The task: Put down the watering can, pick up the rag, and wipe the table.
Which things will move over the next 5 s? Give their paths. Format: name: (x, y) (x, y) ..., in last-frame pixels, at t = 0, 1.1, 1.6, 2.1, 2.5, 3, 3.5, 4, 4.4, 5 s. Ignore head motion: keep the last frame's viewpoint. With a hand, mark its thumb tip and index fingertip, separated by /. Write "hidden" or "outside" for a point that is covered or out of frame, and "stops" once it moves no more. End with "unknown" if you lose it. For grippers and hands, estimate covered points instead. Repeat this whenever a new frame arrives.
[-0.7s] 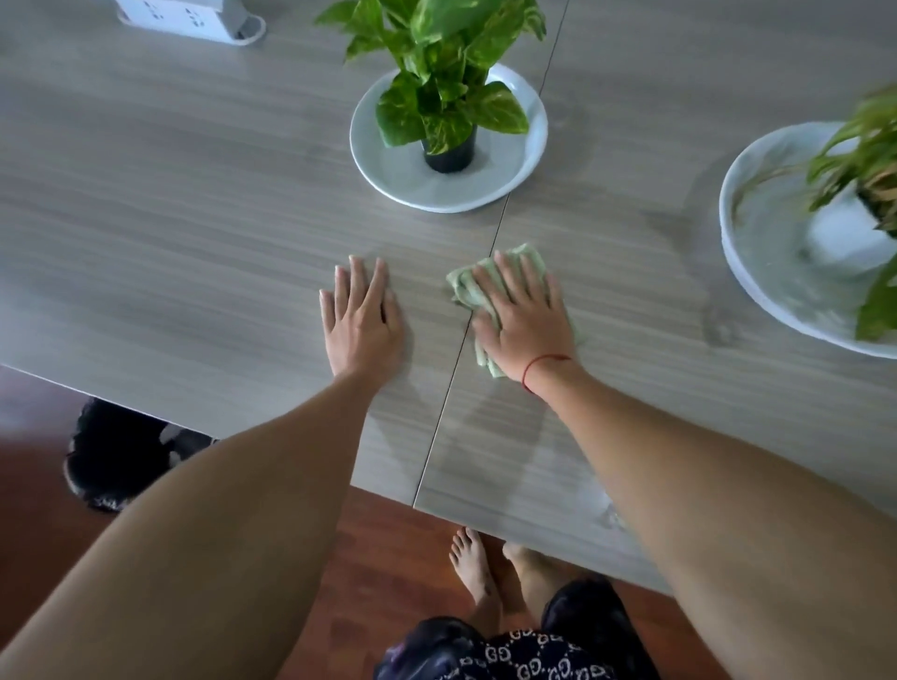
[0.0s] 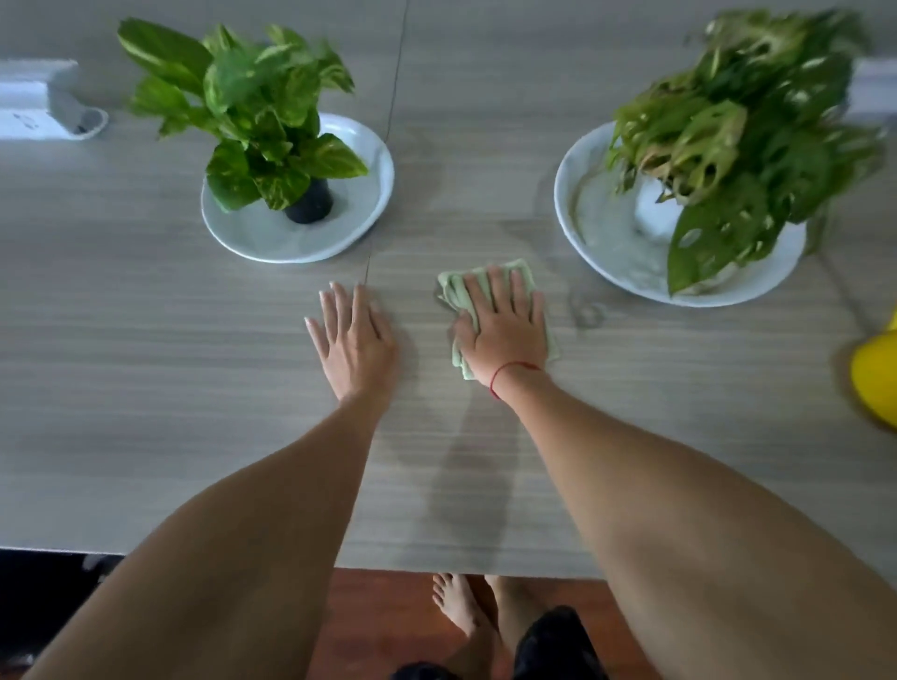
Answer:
light green rag: (495, 318) (707, 393) (687, 386) (773, 373) (795, 329) (775, 336) (782, 357) (709, 415) (695, 402) (547, 328)
left hand: (365, 309)/(352, 284) (569, 327)/(548, 295) (574, 321)/(546, 288) (578, 319)/(546, 284) (576, 320)/(544, 284) (578, 322)/(544, 284) (578, 320)/(545, 283) (548, 371)/(533, 334) (510, 377)/(499, 340) (377, 338)/(373, 317)
right hand: (464, 318)/(469, 280) (682, 386)/(681, 341) (664, 386)/(657, 340) (754, 357)/(760, 324) (763, 306)/(797, 282) (744, 317)/(776, 289) (753, 331)/(784, 311) (687, 411)/(682, 365) (663, 394)/(677, 353) (518, 319)/(533, 285)

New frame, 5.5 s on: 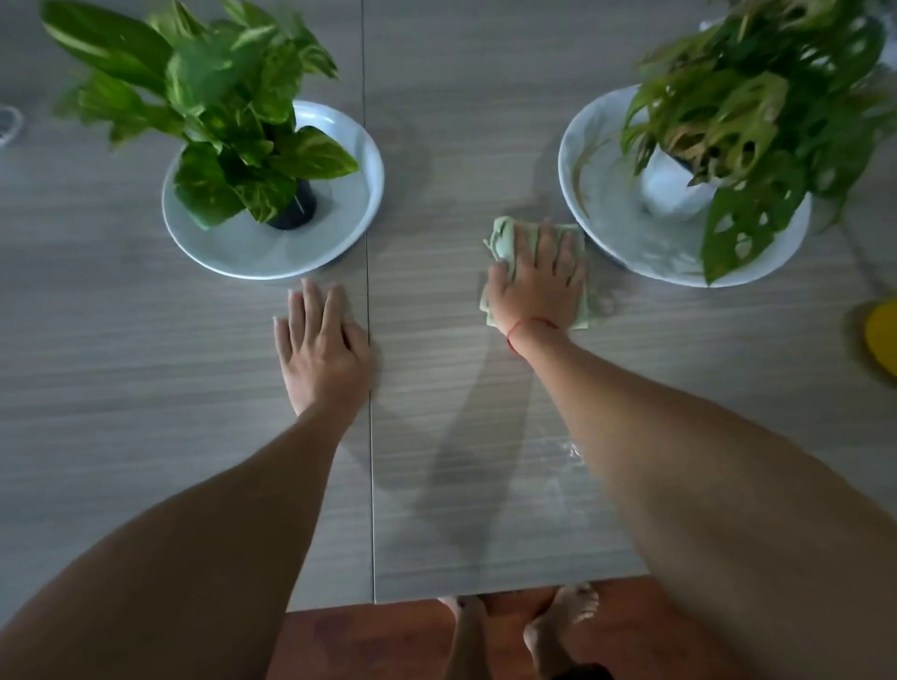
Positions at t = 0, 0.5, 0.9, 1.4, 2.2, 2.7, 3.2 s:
light green rag: (537, 273) (538, 363) (574, 416) (694, 484) (369, 456) (362, 461) (314, 511)
left hand: (343, 326)/(333, 287) (359, 370)/(338, 335) (378, 426)/(361, 386) (382, 466)/(360, 421) (266, 479)/(271, 455) (349, 483)/(334, 439) (285, 495)/(262, 445)
right hand: (504, 264)/(518, 233) (512, 370)/(514, 322) (542, 421)/(549, 363) (677, 490)/(676, 424) (323, 462)/(334, 409) (386, 480)/(369, 427) (334, 497)/(330, 434)

